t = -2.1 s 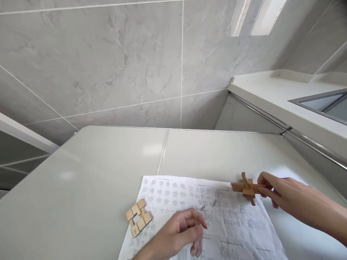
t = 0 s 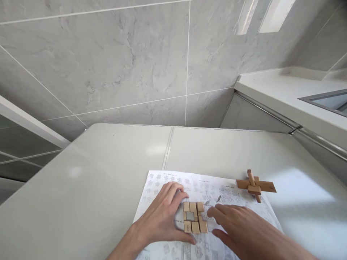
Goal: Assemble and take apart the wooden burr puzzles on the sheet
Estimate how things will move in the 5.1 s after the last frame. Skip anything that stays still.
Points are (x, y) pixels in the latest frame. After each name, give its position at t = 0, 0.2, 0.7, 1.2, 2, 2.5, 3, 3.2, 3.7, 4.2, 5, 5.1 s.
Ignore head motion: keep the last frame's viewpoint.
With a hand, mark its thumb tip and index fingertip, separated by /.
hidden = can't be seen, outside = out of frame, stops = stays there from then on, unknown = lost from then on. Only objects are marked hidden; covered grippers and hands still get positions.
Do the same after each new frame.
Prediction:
light notched wooden block: (202, 217) (201, 218) (201, 213) (189, 217) (176, 197) (176, 194) (181, 201) (183, 203) (182, 202) (181, 202) (181, 206) (181, 206)
light notched wooden block: (187, 217) (183, 214) (183, 212) (181, 215) (183, 217) (195, 197) (198, 204) (196, 204) (185, 201) (181, 201) (180, 208) (180, 208)
left hand: (197, 246)/(192, 202) (188, 236)/(188, 204) (190, 232)/(189, 203) (199, 249)/(193, 196) (184, 211)/(177, 183) (186, 210)/(177, 181) (191, 218)/(184, 187) (192, 221)/(186, 190) (192, 222)/(185, 190) (192, 224)/(183, 188) (192, 232)/(184, 193) (193, 231)/(184, 193)
right hand: (222, 227)/(215, 228) (215, 237)/(206, 229) (209, 222)/(208, 227) (195, 223)/(200, 238) (191, 225)/(178, 199) (196, 207)/(193, 186) (191, 214)/(193, 203) (189, 211)/(192, 203) (190, 201)/(188, 200) (191, 205)/(184, 204) (190, 207)/(190, 215) (189, 207)/(189, 214)

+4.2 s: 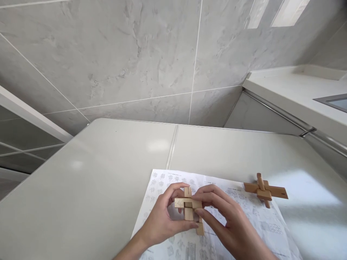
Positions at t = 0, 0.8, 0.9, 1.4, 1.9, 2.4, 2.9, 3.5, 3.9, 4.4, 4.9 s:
light notched wooden block: (188, 204) (188, 209) (188, 209) (190, 200) (192, 196) (194, 197) (201, 205) (193, 195) (193, 203) (193, 208) (194, 213)
light notched wooden block: (188, 203) (187, 211) (187, 211) (189, 203) (188, 203) (188, 203) (188, 206) (183, 194) (184, 195) (186, 198) (190, 201)
light notched wooden block: (200, 227) (200, 227) (200, 227) (200, 227) (200, 227) (200, 227) (200, 227) (200, 227) (200, 225) (209, 210) (207, 204)
left hand: (199, 227)/(189, 189) (200, 236)/(191, 194) (201, 236)/(191, 194) (196, 220)/(190, 190) (193, 205)/(191, 205) (193, 205)/(190, 205) (199, 212)/(194, 211) (185, 190)/(189, 199) (183, 189)/(188, 201) (187, 193)/(193, 202) (189, 196)/(195, 199)
right hand: (199, 208)/(191, 207) (197, 210)/(197, 218) (197, 210)/(197, 217) (195, 205)/(196, 206) (193, 207)/(196, 207) (195, 211)/(197, 210) (199, 206)/(203, 216) (201, 199)/(202, 211) (200, 213)/(203, 218) (209, 200)/(205, 205) (204, 201)/(212, 210)

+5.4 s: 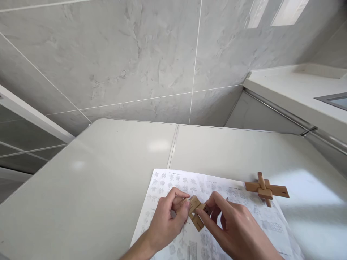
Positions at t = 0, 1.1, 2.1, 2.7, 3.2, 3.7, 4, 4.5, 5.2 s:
light notched wooden block: (196, 219) (195, 215) (195, 213) (195, 212) (192, 211) (191, 218) (189, 217) (228, 176) (239, 174)
light notched wooden block: (193, 204) (195, 204) (196, 203) (196, 201) (183, 203) (181, 214) (179, 213) hidden hidden
light notched wooden block: (204, 209) (202, 213) (189, 212) (188, 208) (197, 206) (198, 215) (197, 216) hidden hidden
left hand: (190, 199)/(190, 204) (191, 204)/(192, 204) (207, 229)/(196, 185) (204, 226)/(198, 197) (206, 241)/(195, 194) (205, 259)/(198, 200) (202, 257)/(197, 199) (191, 200)/(190, 186) (192, 202)/(194, 194)
right hand: (198, 208)/(209, 221) (197, 213)/(206, 223) (197, 207)/(207, 221) (198, 201)/(208, 220) (198, 205)/(200, 217) (197, 206)/(201, 232) (195, 207)/(202, 234) (225, 175)/(224, 183) (232, 173)/(233, 178)

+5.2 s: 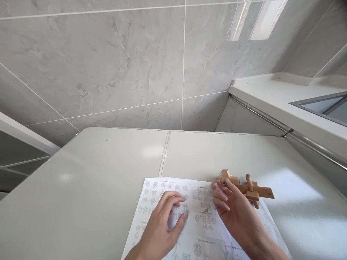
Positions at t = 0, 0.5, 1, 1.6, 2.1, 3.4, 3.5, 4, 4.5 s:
dark wooden cross puzzle: (253, 191) (253, 191) (253, 191) (252, 188) (224, 202) (174, 217) stops
left hand: (184, 212)/(187, 203) (185, 214)/(190, 210) (176, 210)/(181, 209) (175, 212)/(181, 212) (180, 222)/(181, 205) outside/(177, 196) outside/(179, 198) outside/(182, 200) outside/(181, 201)
right hand: (222, 178)/(223, 184) (207, 189)/(210, 197) (248, 195)/(242, 201) (254, 189)/(251, 196) (217, 212)/(217, 229) (169, 232)/(171, 238) (170, 232)/(171, 238) (171, 231)/(167, 232) (170, 230)/(169, 235)

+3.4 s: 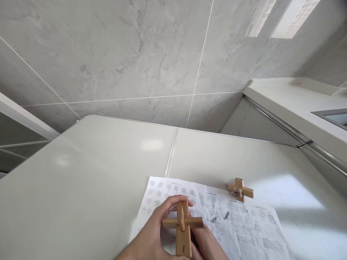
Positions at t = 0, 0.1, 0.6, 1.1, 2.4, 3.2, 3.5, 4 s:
dark wooden cross puzzle: (183, 225) (184, 225) (186, 228) (185, 228) (183, 225) (186, 228) (186, 225) (178, 217)
left hand: outside/(188, 201) outside/(189, 203) outside/(193, 207) outside/(192, 207) outside/(189, 203) outside/(192, 203) outside/(188, 201) (184, 254)/(179, 194)
right hand: (175, 239)/(176, 243) (176, 238)/(176, 244) (179, 238)/(173, 238) (178, 238)/(175, 242) (176, 237)/(178, 248) (176, 241)/(169, 231) (177, 241)/(171, 220) (195, 217)/(186, 217)

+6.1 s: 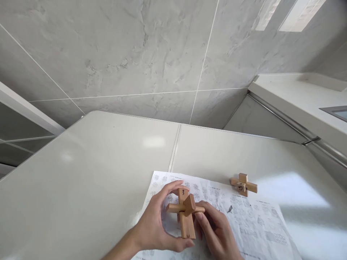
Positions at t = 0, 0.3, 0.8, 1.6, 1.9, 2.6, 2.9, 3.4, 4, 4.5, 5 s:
dark wooden cross puzzle: (187, 210) (187, 212) (186, 209) (187, 218) (189, 215) (191, 215) (189, 215) (188, 216) (187, 214) (187, 212) (184, 205)
dark slotted wooden slat: hidden hidden hidden hidden hidden (181, 214) (181, 214) (183, 216) (202, 195) (196, 189) (197, 192)
left hand: (190, 248)/(182, 184) (193, 252)/(186, 189) (189, 231)/(184, 188) (189, 236)/(194, 195) (194, 247)/(190, 191) (202, 249)/(190, 209) (200, 247)/(187, 211) (197, 247)/(192, 197) (194, 242)/(194, 196) (197, 245)/(193, 215) (195, 235)/(192, 209)
right hand: (197, 211)/(188, 219) (199, 212)/(188, 218) (209, 208)/(198, 196) (196, 209)/(198, 225) (200, 207)/(201, 224) (200, 206)/(203, 226) (199, 208)/(202, 227) (199, 209)/(204, 231) (214, 195)/(213, 216) (200, 197)/(198, 200) (197, 196)/(198, 198)

